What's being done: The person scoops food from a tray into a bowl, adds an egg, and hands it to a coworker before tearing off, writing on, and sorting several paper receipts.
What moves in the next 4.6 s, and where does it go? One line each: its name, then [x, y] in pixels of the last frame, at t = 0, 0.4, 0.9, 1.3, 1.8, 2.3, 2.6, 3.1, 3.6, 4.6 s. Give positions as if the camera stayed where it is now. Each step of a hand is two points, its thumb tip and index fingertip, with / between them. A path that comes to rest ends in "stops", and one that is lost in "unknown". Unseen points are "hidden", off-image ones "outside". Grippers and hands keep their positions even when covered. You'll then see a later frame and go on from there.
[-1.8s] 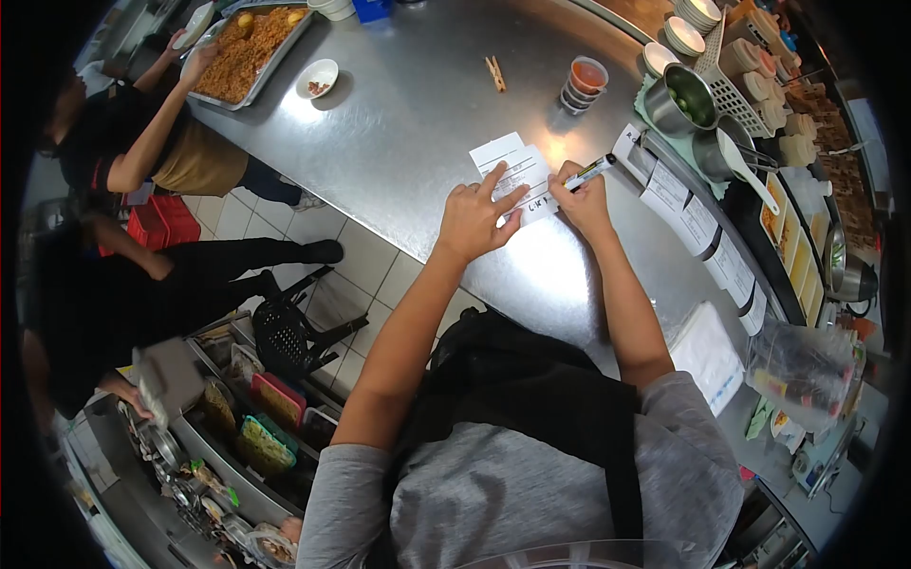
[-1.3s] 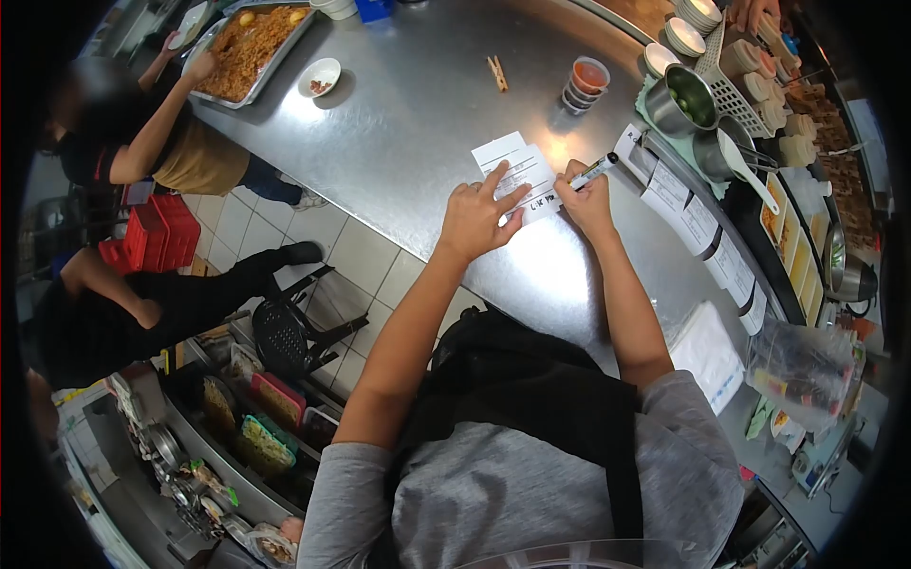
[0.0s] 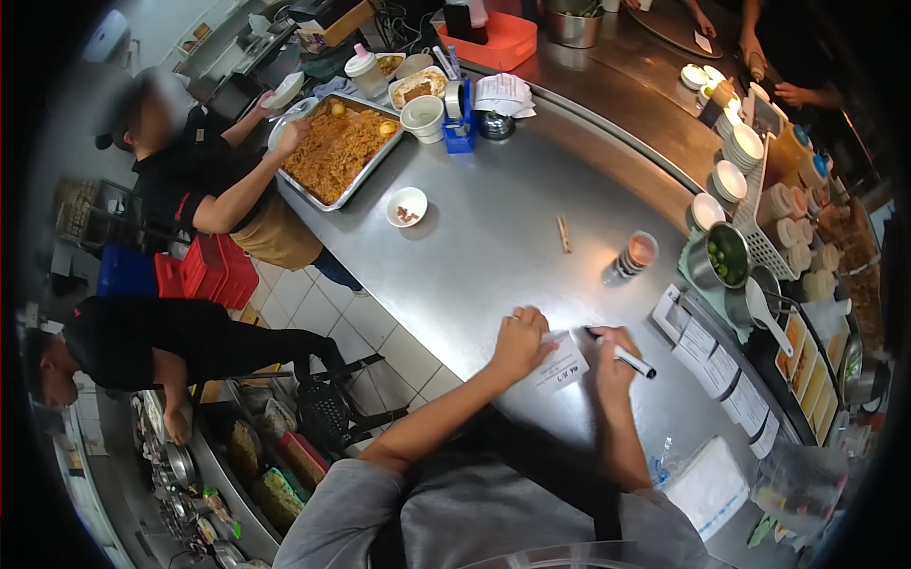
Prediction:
black and white marker pen: [626, 357] [477, 83] hidden hidden hidden hidden hidden hidden hidden hidden
paper receipt with handwriting: [561, 364] [464, 276] [462, 289] [573, 456] outside outside outside outside outside outside
white printed paper receipt: [487, 280] [444, 254] [535, 392] [612, 509] outside outside outside outside outside outside
left hand: [548, 344]/[543, 321] [456, 263]/[448, 240] [456, 277]/[455, 251] [589, 433]/[609, 422] outside [775, 485]/[794, 447] [779, 488]/[795, 459] outside outside outside
right hand: [606, 330]/[597, 333] [456, 87]/[468, 90] [460, 175]/[479, 162] [578, 469]/[588, 465] outside outside outside outside outside outside

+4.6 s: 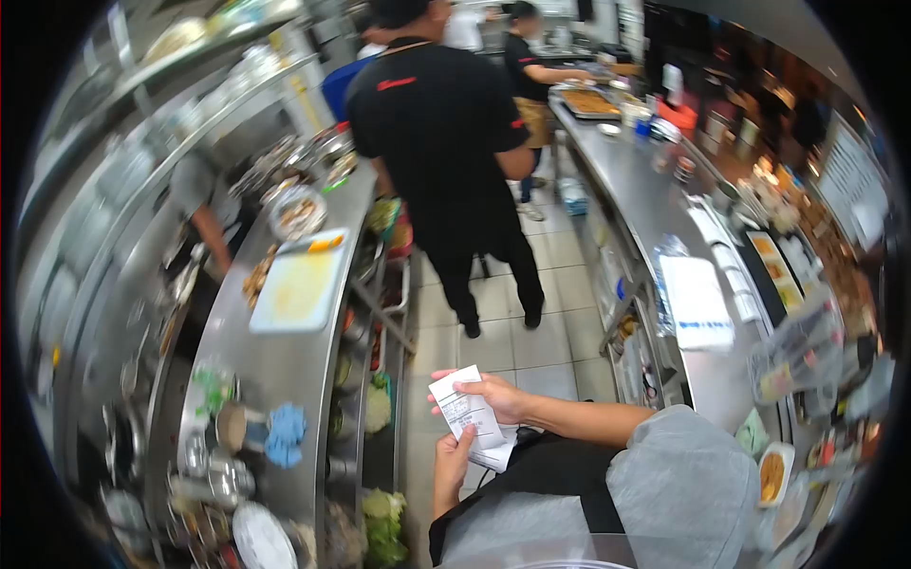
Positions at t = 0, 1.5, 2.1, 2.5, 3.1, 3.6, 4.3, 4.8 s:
paper receipt with handwriting: [494, 451] [559, 286] [557, 289] [558, 291] [536, 293] [544, 282] [616, 279] [599, 278]
white printed paper receipt: [464, 404] [629, 206] [709, 184] [710, 183] [704, 187] [701, 186] [631, 261] [629, 264]
left hand: [470, 426]/[481, 428] [559, 278]/[569, 272] [556, 289]/[560, 285] [557, 291]/[562, 287] [538, 294]/[542, 289] [545, 281]/[549, 278] [615, 275]/[616, 284] [598, 283]/[599, 282]
right hand: [457, 387]/[437, 378] [642, 189]/[639, 178] [729, 183]/[736, 175] [730, 182]/[737, 173] [724, 187]/[731, 179] [717, 183]/[723, 175] [631, 261]/[625, 255] [636, 258]/[626, 257]

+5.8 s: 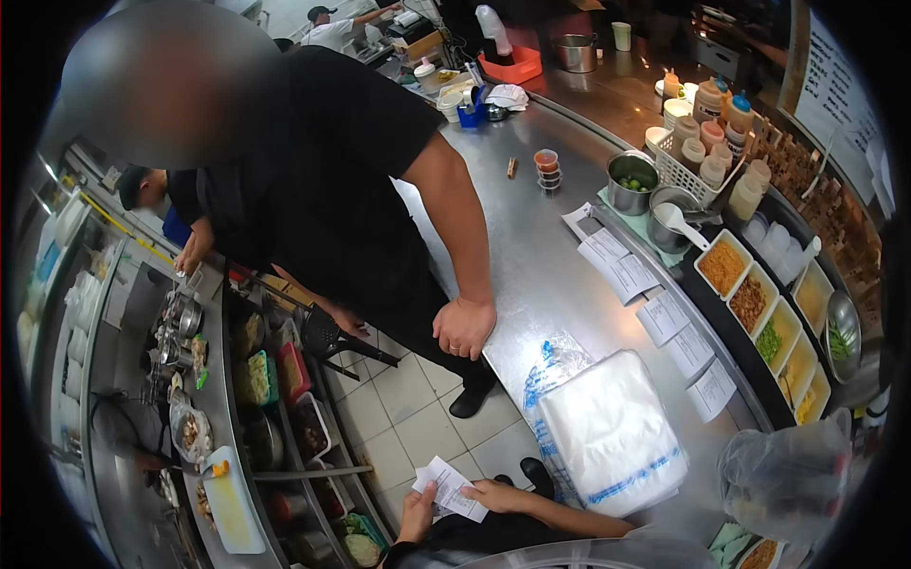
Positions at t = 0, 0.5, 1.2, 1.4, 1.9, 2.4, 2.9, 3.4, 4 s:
white printed paper receipt: [457, 488] [457, 487] [446, 501] [446, 504] [443, 506] [448, 498] [456, 482] [425, 477] [357, 342]
left hand: [430, 482]/[441, 484] [420, 477]/[433, 476] [408, 490]/[420, 485] [407, 493]/[418, 489] [400, 495]/[410, 490] [407, 492]/[416, 488] [428, 489]/[434, 484] [406, 485]/[415, 478] [418, 512]/[411, 487]
right hand: [459, 491]/[458, 493] [456, 495]/[454, 488] [450, 508]/[459, 509] [448, 513]/[456, 514] [445, 519]/[449, 517] [449, 510]/[451, 515] [452, 501]/[464, 514] [447, 496]/[459, 507] [439, 482]/[439, 488]

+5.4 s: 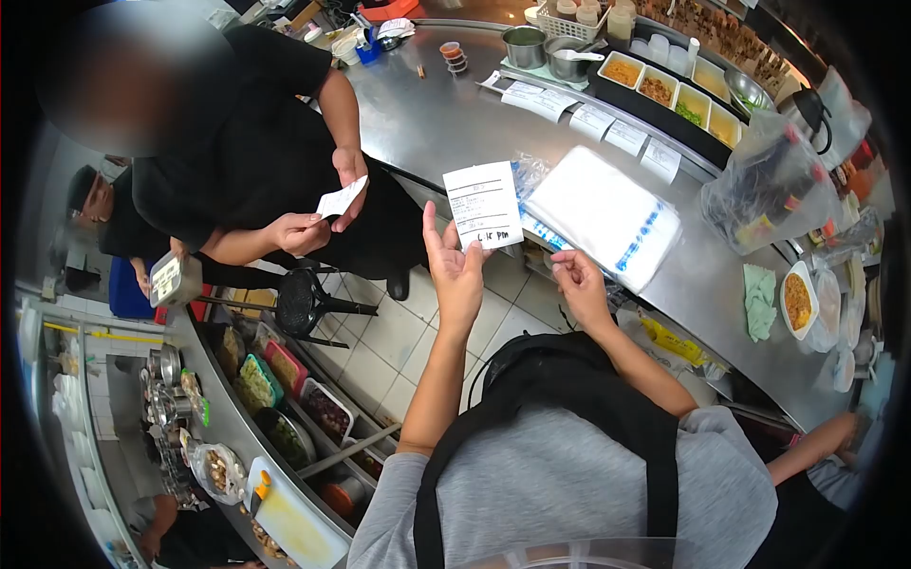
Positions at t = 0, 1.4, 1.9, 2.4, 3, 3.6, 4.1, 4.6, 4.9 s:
paper receipt with handwriting: [483, 206] [662, 159] [652, 144] [399, 325] [292, 371] [241, 304] [224, 281] [192, 233] [214, 208]
left hand: [479, 243]/[430, 205] [493, 310]/[488, 296] [478, 332]/[470, 320] [392, 382]/[385, 375] [286, 425]/[288, 420] [201, 315]/[201, 309] [183, 270]/[186, 265] [209, 250]/[213, 247] [228, 207]/[234, 203]
right hand: [555, 267]/[553, 259] [668, 167]/[676, 159] [641, 152]/[654, 140] [397, 322]/[401, 320] [288, 364]/[292, 361] [238, 300]/[241, 299] [224, 277]/[226, 277] [195, 232]/[192, 228] [213, 205]/[217, 205]

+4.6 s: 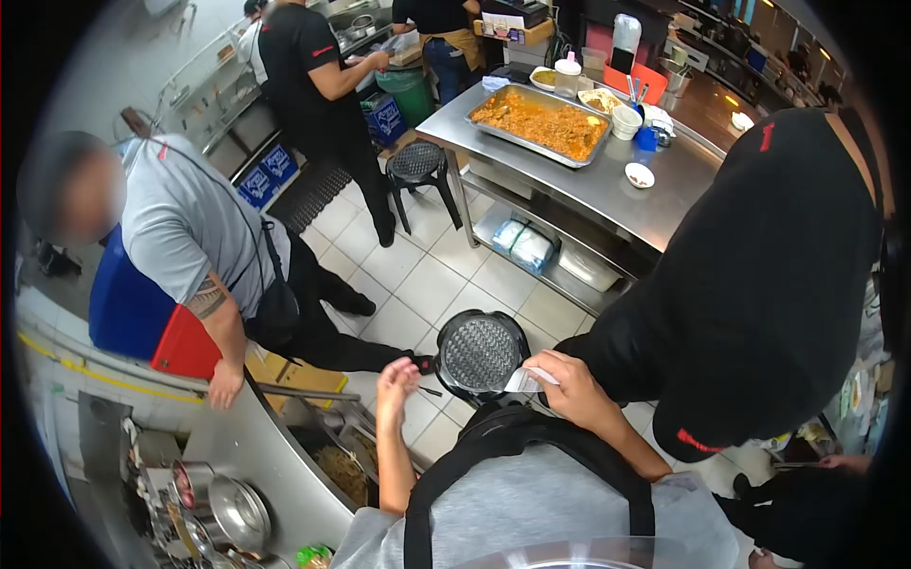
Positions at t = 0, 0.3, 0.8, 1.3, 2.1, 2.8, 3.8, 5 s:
paper receipt with handwriting: [527, 380] [553, 322] [552, 221] [590, 169] [599, 184] [718, 205] [740, 190] [744, 175]
curled strip of printed receipts: hidden outside outside outside outside [707, 169] [714, 182] [714, 169]
left hand: [409, 367]/[410, 359] [477, 297]/[478, 288] [486, 95]/[489, 90] outside outside [670, 171]/[679, 173] [727, 166]/[729, 177] [732, 126]/[740, 144]
right hand: [546, 379]/[529, 367] [558, 317]/[557, 315] [557, 217]/[559, 224] [589, 164]/[590, 169] [600, 181]/[604, 180] [710, 183]/[711, 194] [728, 182]/[731, 180] [734, 166]/[738, 165]

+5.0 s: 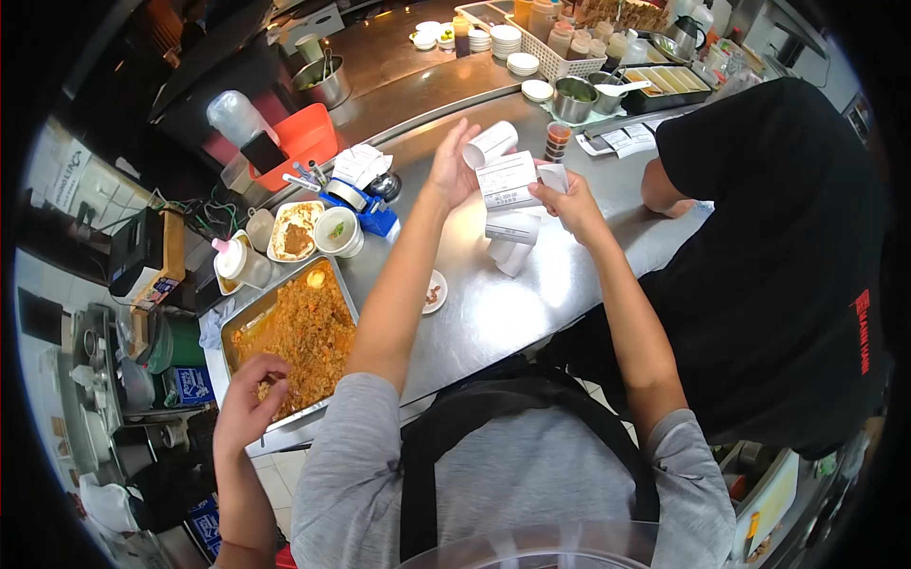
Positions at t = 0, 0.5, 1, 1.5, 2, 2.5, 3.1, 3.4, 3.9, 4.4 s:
paper receipt with handwriting: [552, 178] [566, 179] [628, 185] [667, 157] [653, 137] [649, 204] [644, 237] [644, 213] [676, 217] [710, 144]
curled strip of printed receipts: [510, 222] [524, 218] [578, 206] [640, 192] [634, 199] [609, 207] [633, 210] [628, 184] [638, 174] [640, 159]
curled white paper receipt: [490, 144] [501, 122] [594, 110] [596, 118] [606, 122] [562, 184] [586, 241] [597, 230] [621, 220] [658, 201]
curled white paper receipt: hidden hidden hidden hidden hidden hidden hidden hidden [645, 201] [696, 153]
left hand: [476, 122]/[500, 125] [494, 116]/[481, 96] [584, 98]/[578, 83] [592, 98]/[590, 107] [606, 120]/[603, 119] [549, 167]/[560, 170] [612, 212]/[609, 227] [603, 183]/[631, 203] [635, 186]/[637, 190] [646, 163]/[639, 165]
right hand: [531, 186]/[528, 166] [545, 184]/[545, 165] [614, 185]/[612, 172] [657, 155]/[652, 144] [638, 138]/[636, 129] [637, 204]/[643, 203] [638, 229]/[636, 219] [640, 207]/[638, 195] [659, 222]/[666, 204] [704, 142]/[701, 139]

